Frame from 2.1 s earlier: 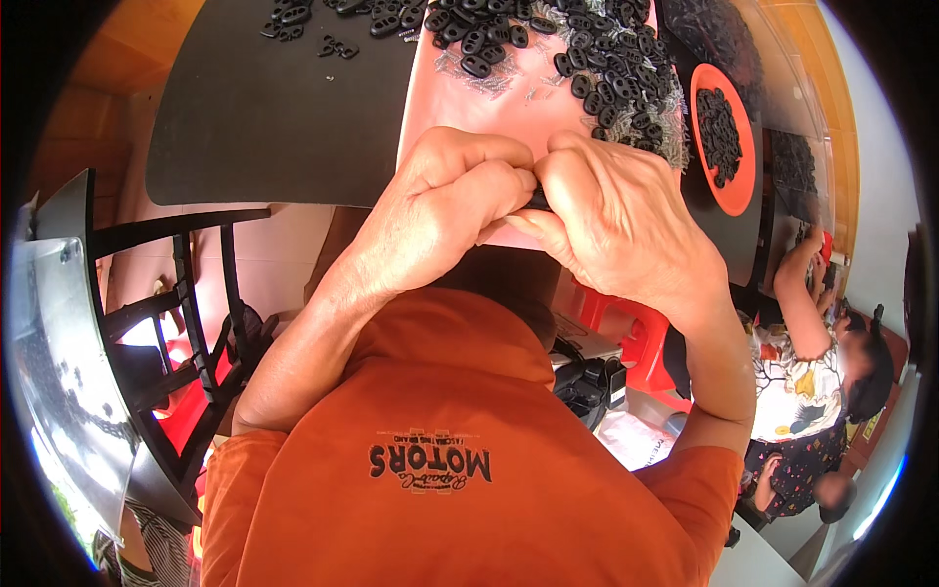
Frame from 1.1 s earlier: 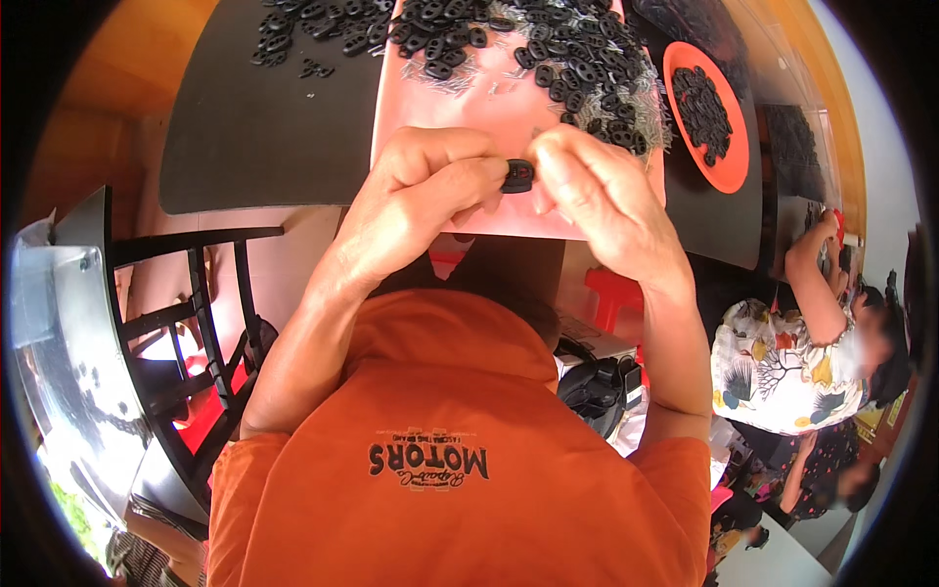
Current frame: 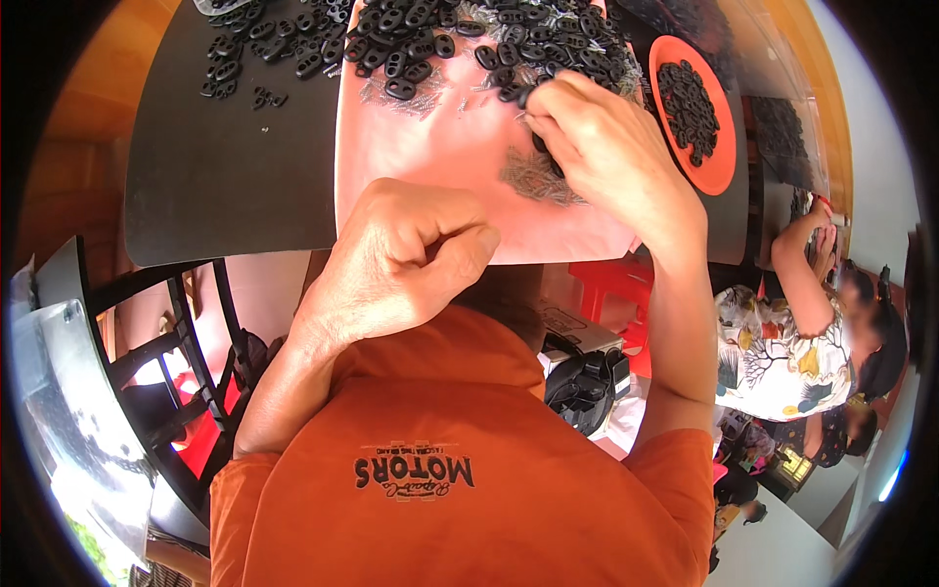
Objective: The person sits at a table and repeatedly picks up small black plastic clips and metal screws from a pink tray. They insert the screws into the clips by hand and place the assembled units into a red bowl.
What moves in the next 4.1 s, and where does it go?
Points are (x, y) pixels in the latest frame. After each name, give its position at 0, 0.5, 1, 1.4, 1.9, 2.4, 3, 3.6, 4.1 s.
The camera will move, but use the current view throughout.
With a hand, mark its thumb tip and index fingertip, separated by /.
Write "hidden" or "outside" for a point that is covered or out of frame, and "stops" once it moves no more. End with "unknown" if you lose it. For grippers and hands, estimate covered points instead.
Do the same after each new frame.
left hand: (477, 235)/(439, 254) (473, 232)/(448, 256) (473, 230)/(449, 255) (471, 232)/(438, 251) (476, 228)/(440, 248) (476, 233)/(457, 249) (477, 220)/(443, 244) (444, 182)/(452, 190) (435, 179)/(446, 195)
right hand: (548, 118)/(556, 112) (560, 114)/(562, 109) (534, 105)/(526, 86) (501, 90)/(478, 69) (499, 36)/(479, 26) (479, 49)/(474, 41) (466, 47)/(469, 41) (503, 190)/(521, 183) (459, 184)/(483, 175)

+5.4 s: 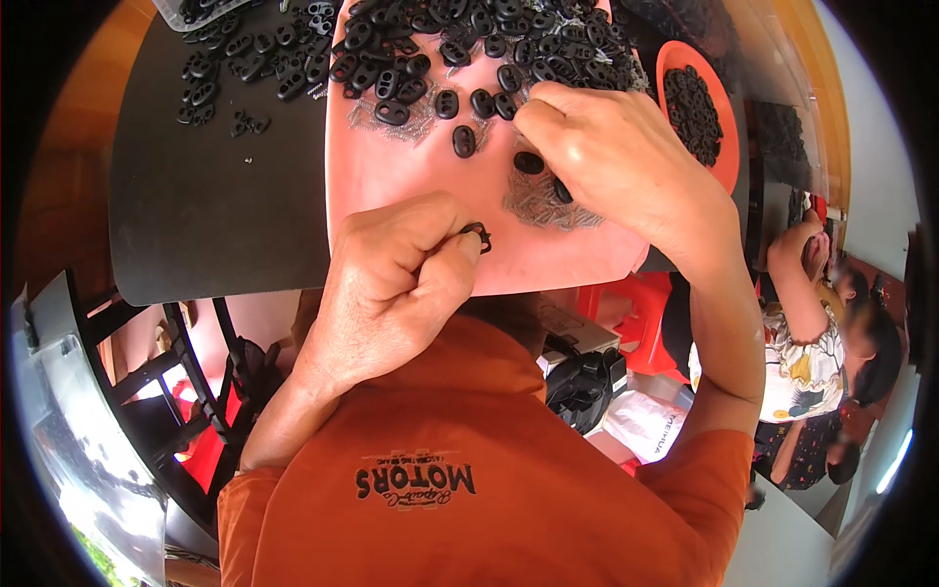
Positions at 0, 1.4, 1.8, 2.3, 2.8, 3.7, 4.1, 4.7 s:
small black plastic clip insert: (477, 238) (458, 223) (439, 215) (409, 211) (434, 197) (478, 204) (483, 204) (487, 219)
small metal spring: hidden (497, 172) hidden hidden hidden (497, 187) (493, 195) (502, 214)
left hand: (455, 240)/(454, 257) (441, 225)/(480, 208) (425, 212)/(465, 183) (388, 205)/(437, 173) (418, 189)/(455, 196) (475, 213)/(482, 228) (476, 216)/(483, 229) (477, 233)/(485, 245)
right hand: (561, 143)/(556, 134) (535, 172)/(531, 164) (508, 195)/(504, 188) (488, 195)/(492, 183) (488, 185)/(503, 180) (503, 185)/(512, 187) (495, 190)/(514, 196) (507, 215)/(510, 206)

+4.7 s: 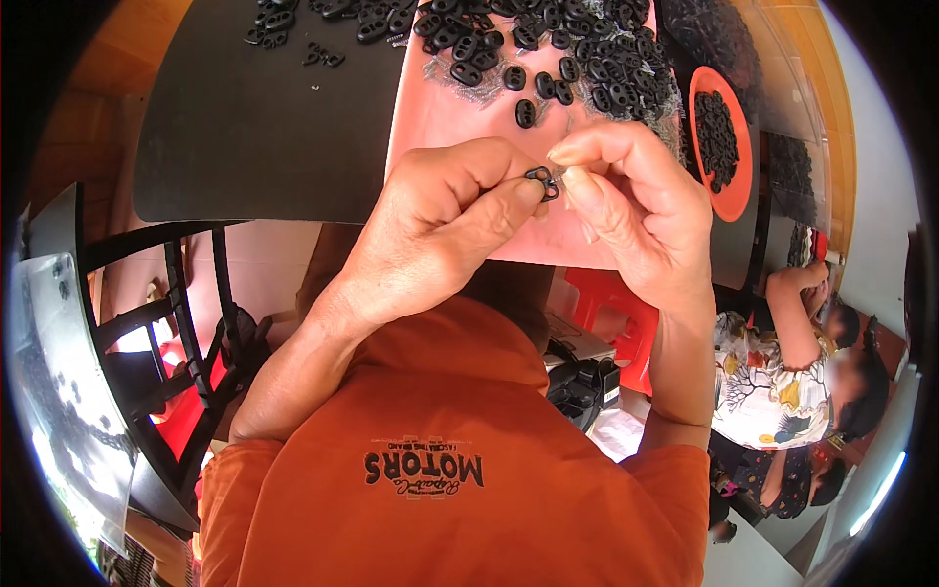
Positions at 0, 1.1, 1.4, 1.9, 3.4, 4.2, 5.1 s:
small black plastic clip insert: (541, 183) (546, 190) (545, 197) (545, 209) (535, 198) (542, 191) (547, 187)
black oval plastic clip housing: (544, 85) (544, 85) (544, 85) (544, 85) (534, 79) (583, 181) (567, 181)
right hand: (564, 180)/(568, 172) (569, 186)/(581, 181) (571, 192)/(573, 194) (565, 204)/(570, 205) (544, 78)/(545, 62) (586, 155)/(582, 181) (561, 160)/(580, 180)

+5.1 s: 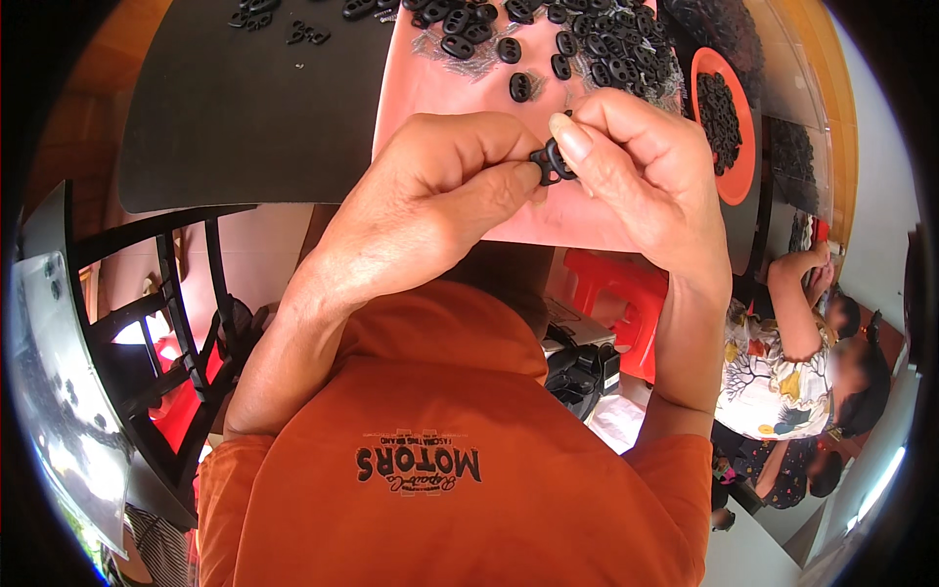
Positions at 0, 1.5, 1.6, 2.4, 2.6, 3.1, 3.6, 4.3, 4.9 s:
small black plastic clip insert: (541, 166) (521, 184) (521, 183) (542, 180) (537, 180) hidden hidden (525, 165) (523, 168)
black oval plastic clip housing: (562, 158) (544, 196) (543, 196) (558, 190) (553, 192) (541, 195) (537, 197) (547, 184) (546, 184)
left hand: (532, 178)/(535, 193) (503, 140)/(506, 183) (508, 144)/(510, 186) (519, 165)/(518, 202) (516, 161)/(512, 203) (512, 177)/(512, 220) (506, 179)/(497, 221) (505, 155)/(495, 203) (506, 152)/(502, 192)
right hand: (556, 136)/(576, 158) (523, 212)/(557, 178) (521, 214)/(555, 175) (539, 212)/(552, 147) (531, 215)/(549, 148) (512, 220)/(563, 190) (517, 211)/(559, 189) (519, 193)/(555, 158) (519, 209)/(558, 152)

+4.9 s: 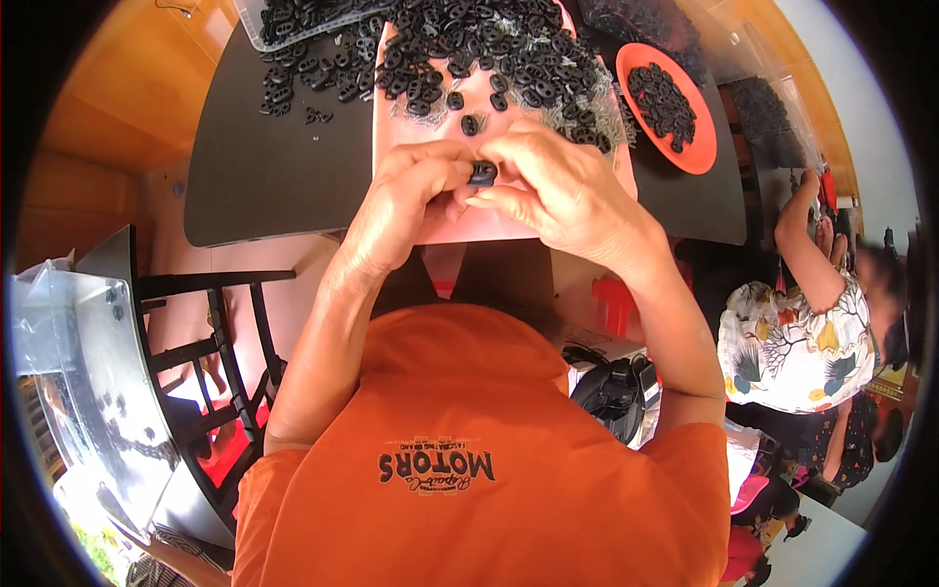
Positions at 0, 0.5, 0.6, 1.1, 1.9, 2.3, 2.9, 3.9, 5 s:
left hand: (461, 166)/(467, 195) (468, 176)/(470, 202) (466, 179)/(469, 205) (461, 178)/(468, 203) (487, 179)/(476, 215) (490, 186)/(475, 222) (492, 207)/(467, 227) (496, 205)/(464, 220) (476, 172)/(477, 184)
right hand: (481, 203)/(494, 155) (488, 198)/(507, 171) (499, 192)/(513, 167) (486, 201)/(513, 184) (667, 100)/(670, 107) (562, 87)/(562, 76) (531, 112)/(530, 101) (487, 101)/(463, 81) (499, 143)/(505, 140)

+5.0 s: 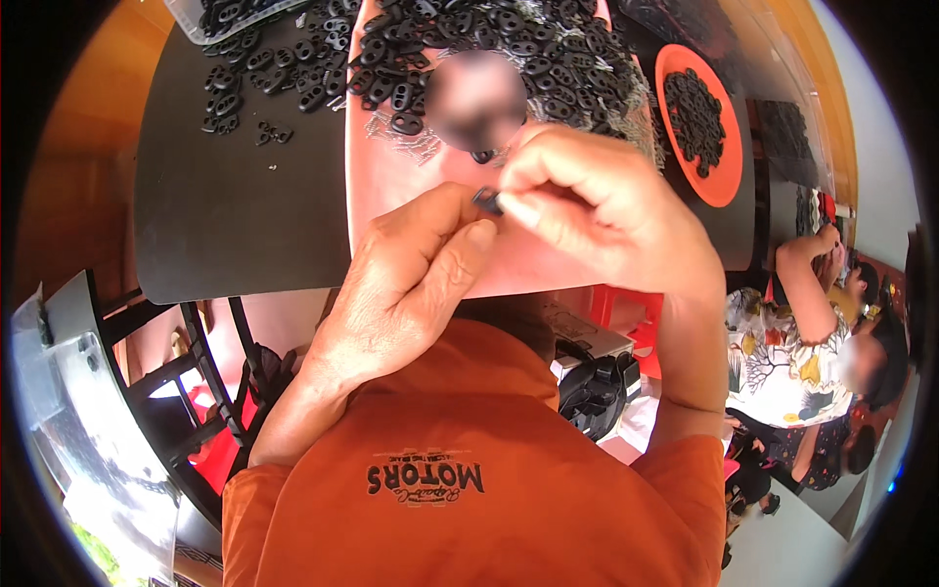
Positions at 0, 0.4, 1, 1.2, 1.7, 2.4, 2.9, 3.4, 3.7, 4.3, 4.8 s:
small black plastic clip insert: (489, 201) (492, 213) (498, 231) (505, 233) (507, 236) (501, 234) (503, 235) (503, 232) (502, 228) (485, 211) (475, 198)
small metal spring: hidden hidden hidden hidden hidden hidden hidden hidden hidden (514, 137) (499, 181)
left hand: (484, 230)/(483, 236) (463, 264)/(472, 258) (475, 250)/(473, 257) (479, 240)/(464, 255) (478, 239)/(466, 256) (479, 237)/(472, 250) (478, 238)/(474, 247) (480, 234)/(476, 244) (477, 237)/(466, 249) (473, 221)/(478, 232) (466, 205)/(480, 226)
right hand: (518, 194)/(527, 191) (476, 249)/(509, 238) (511, 234)/(525, 214) (526, 164)/(513, 140) (540, 94)/(531, 75) (523, 104)/(496, 80) (521, 65)/(516, 53) (520, 62)/(506, 51) (499, 56)/(495, 49) (533, 152)/(525, 137) (509, 182)/(508, 184)

